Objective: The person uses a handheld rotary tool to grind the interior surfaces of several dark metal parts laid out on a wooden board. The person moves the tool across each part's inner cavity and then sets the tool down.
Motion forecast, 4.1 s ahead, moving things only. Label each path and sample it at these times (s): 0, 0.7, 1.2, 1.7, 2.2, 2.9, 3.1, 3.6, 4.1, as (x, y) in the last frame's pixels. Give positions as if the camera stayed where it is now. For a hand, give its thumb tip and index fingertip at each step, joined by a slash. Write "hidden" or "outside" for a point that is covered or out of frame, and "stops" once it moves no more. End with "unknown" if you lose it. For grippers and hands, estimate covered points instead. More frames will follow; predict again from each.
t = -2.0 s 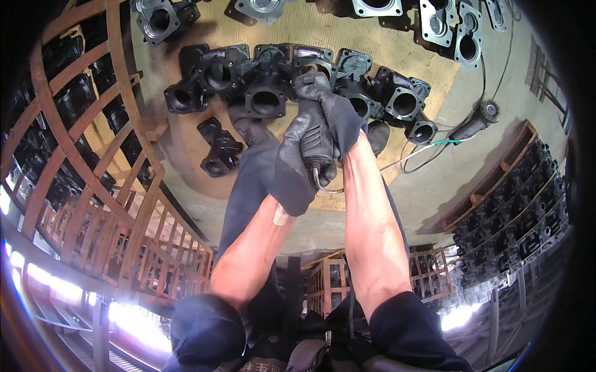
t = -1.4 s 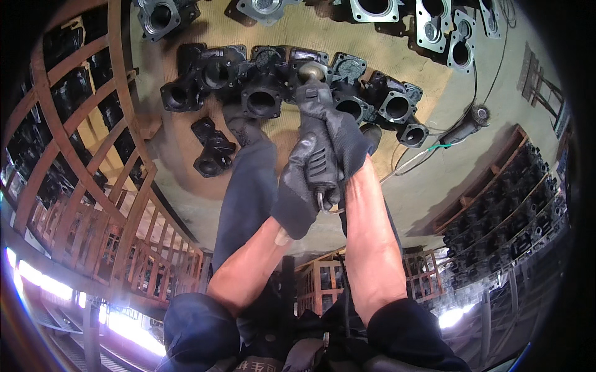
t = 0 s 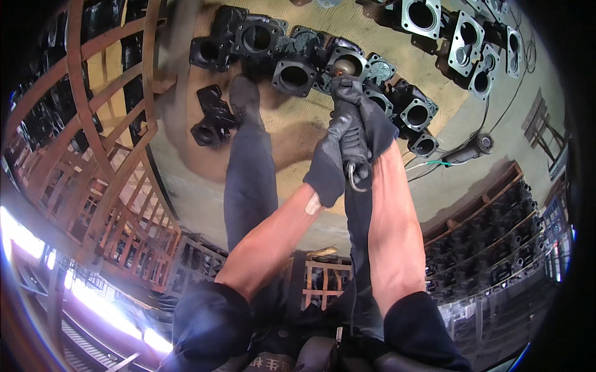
black corded rotary grinder: (350, 126) (299, 147) (297, 134) (294, 135) (292, 139) (289, 137) (289, 131) (287, 134) (286, 136)
left hand: (342, 119)/(355, 125) (287, 149)/(307, 152) (284, 133)/(303, 141) (283, 135)/(302, 140) (279, 139)/(297, 142) (277, 133)/(295, 140) stops
right hand: (345, 93)/(340, 102) (294, 118)/(290, 130) (292, 107)/(289, 116) (289, 107)/(285, 119) (287, 110)/(283, 122) (284, 107)/(282, 118) (287, 103)/(282, 113) (290, 109)/(280, 118) (286, 106)/(279, 118)

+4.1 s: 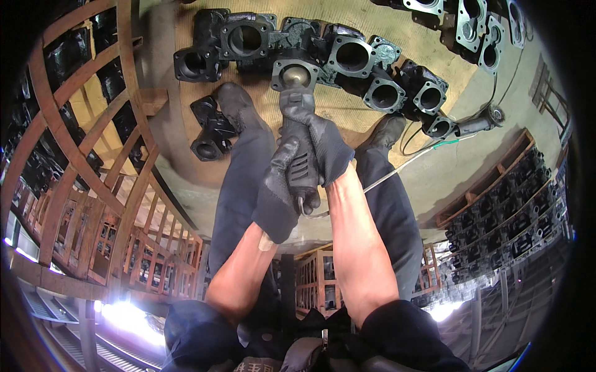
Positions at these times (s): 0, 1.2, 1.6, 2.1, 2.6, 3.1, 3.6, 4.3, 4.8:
black corded rotary grinder: (298, 145) (298, 139) (298, 140) (297, 142) (300, 144) (296, 140) (296, 144) (295, 142) (291, 132)
left hand: (285, 143)/(306, 150) (285, 132)/(306, 142) (285, 133)/(305, 144) (285, 135)/(305, 146) (289, 141)/(309, 152) (285, 137)/(306, 143) (290, 147)/(304, 151) (283, 142)/(301, 147) (280, 133)/(293, 137)
right hand: (293, 111)/(287, 124) (296, 101)/(286, 114) (293, 103)/(285, 115) (292, 106)/(287, 119) (296, 105)/(292, 120) (291, 105)/(287, 117) (288, 111)/(287, 122) (292, 107)/(285, 116) (290, 99)/(282, 109)

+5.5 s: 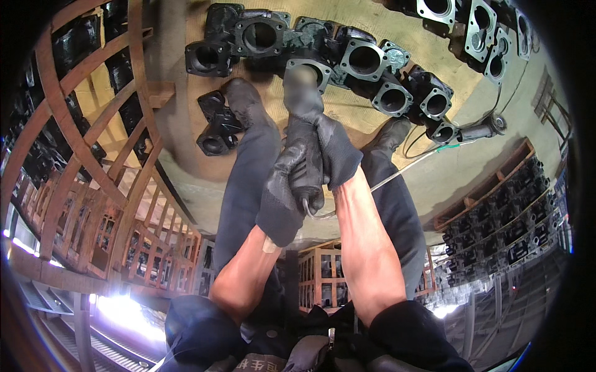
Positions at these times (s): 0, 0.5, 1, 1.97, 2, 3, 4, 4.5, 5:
black corded rotary grinder: (304, 143) (306, 148) (307, 149) (313, 147) (314, 149) (304, 137) (271, 98) (269, 100) (266, 100)
left hand: (292, 146)/(310, 147) (293, 153)/(308, 150) (294, 152)/(309, 152) (303, 146)/(320, 149) (304, 148)/(320, 150) (303, 159)/(319, 164) (255, 104)/(276, 102) (251, 108)/(271, 108) (250, 114)/(268, 111)
right hand: (306, 111)/(297, 120) (303, 117)/(296, 126) (305, 118)/(294, 126) (312, 112)/(300, 123) (312, 113)/(300, 124) (301, 111)/(290, 121) (267, 69)/(267, 73) (260, 72)/(261, 77) (257, 72)/(254, 78)

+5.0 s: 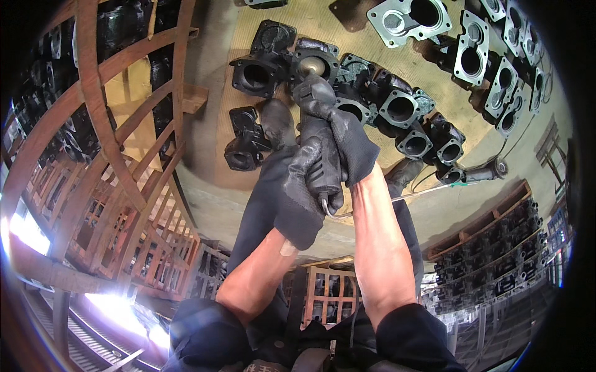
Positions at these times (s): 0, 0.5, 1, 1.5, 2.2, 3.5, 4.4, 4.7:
black corded rotary grinder: (319, 138) (316, 128) (312, 138) (314, 141) (313, 130) (318, 122) (323, 137) (335, 125)
left hand: (304, 148)/(320, 149) (300, 131)/(316, 132) (297, 143)/(314, 146) (295, 144)/(314, 148) (299, 134)/(313, 130) (301, 122)/(318, 122) (308, 138)/(325, 140) (306, 124)/(327, 122)
right hand: (315, 109)/(308, 112) (313, 97)/(303, 99) (312, 110)/(300, 109) (310, 110)/(300, 109) (309, 97)/(302, 96) (313, 89)/(308, 94) (320, 99)/(313, 102) (327, 98)/(321, 100)

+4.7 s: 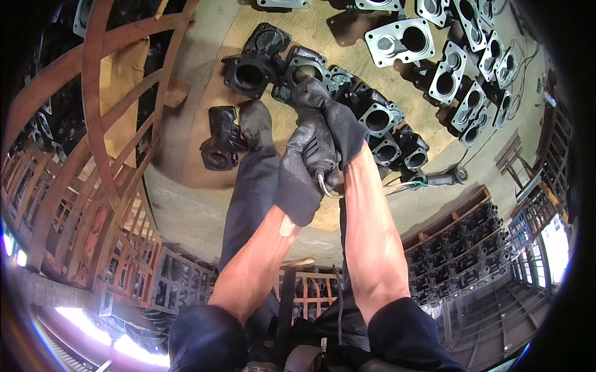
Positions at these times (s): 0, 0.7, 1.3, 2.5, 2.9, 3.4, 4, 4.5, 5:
black corded rotary grinder: (316, 131) (308, 143) (305, 130) (304, 137) (303, 150) (301, 139) (300, 145) (299, 143) (300, 137)
left hand: (294, 130)/(313, 129) (295, 143)/(312, 144) (295, 126)/(312, 128) (296, 135)/(313, 139) (285, 155)/(300, 161) (293, 141)/(306, 146) (290, 151)/(301, 155) (283, 146)/(295, 148) (288, 138)/(298, 138)
right hand: (306, 106)/(299, 108) (304, 114)/(296, 111) (305, 106)/(297, 106) (303, 108)/(296, 110) (299, 121)/(291, 125) (305, 112)/(294, 117) (299, 118)/(290, 124) (301, 113)/(290, 118) (303, 105)/(291, 110)

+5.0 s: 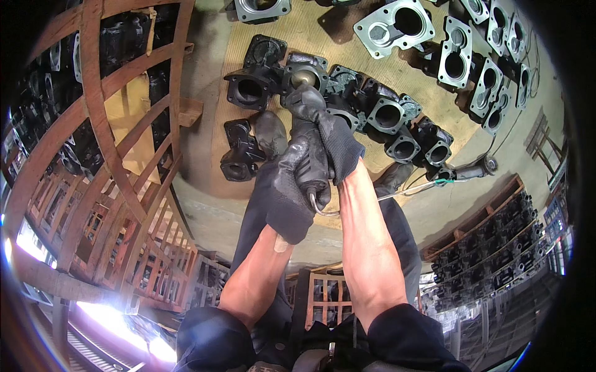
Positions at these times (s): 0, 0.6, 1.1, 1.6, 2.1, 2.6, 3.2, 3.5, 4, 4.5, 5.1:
black corded rotary grinder: (309, 141) (309, 145) (309, 150) (307, 148) (323, 195) (262, 225) (237, 165) (237, 156) (239, 156) (236, 156) (234, 151)
left hand: (295, 144)/(308, 143) (293, 146)/(309, 147) (294, 154)/(311, 159) (296, 150)/(310, 151) (317, 208)/(329, 208) (250, 242)/(266, 242) (227, 171)/(240, 178) (226, 160)/(240, 164) (223, 162)/(241, 163) (221, 158)/(237, 163) (223, 155)/(234, 161)
right hand: (310, 108)/(300, 114) (309, 112)/(300, 117) (307, 119)/(299, 123) (309, 118)/(301, 122) (321, 162)/(312, 162) (255, 189)/(245, 187) (242, 134)/(234, 138) (244, 126)/(236, 130) (238, 130)/(233, 131) (235, 129)/(232, 133) (235, 123)/(230, 129)

